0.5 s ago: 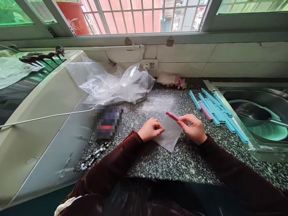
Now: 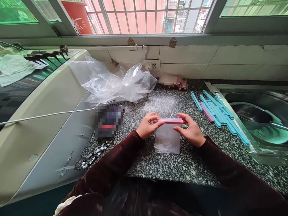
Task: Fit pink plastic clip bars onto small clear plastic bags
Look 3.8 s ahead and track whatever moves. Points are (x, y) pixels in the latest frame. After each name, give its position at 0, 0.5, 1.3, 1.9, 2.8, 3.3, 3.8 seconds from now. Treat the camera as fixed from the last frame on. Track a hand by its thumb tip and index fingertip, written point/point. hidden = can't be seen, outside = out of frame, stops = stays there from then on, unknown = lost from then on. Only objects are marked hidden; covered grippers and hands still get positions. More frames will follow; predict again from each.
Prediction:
small clear plastic bag with pink clip bar: (168, 134) (164, 124) (163, 136) (168, 105) (171, 78) (171, 80) hidden
left hand: (164, 122)/(162, 123) (158, 114)/(156, 116) (165, 121)/(161, 123) (168, 103)/(163, 104) (167, 86)/(165, 82) (166, 90)/(166, 89) (139, 80)/(142, 79)
right hand: (173, 126)/(174, 119) (174, 128)/(174, 128) (174, 125)/(173, 124) (178, 102)/(179, 103) (180, 82)/(181, 83) (180, 81)/(181, 81) (159, 64)/(158, 65)

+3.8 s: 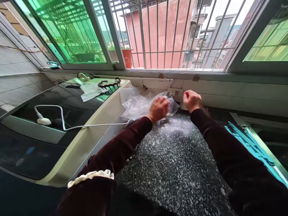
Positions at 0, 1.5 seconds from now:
left hand: (166, 106)/(168, 105) (176, 128)/(174, 130)
right hand: (184, 95)/(183, 95) (190, 128)/(189, 129)

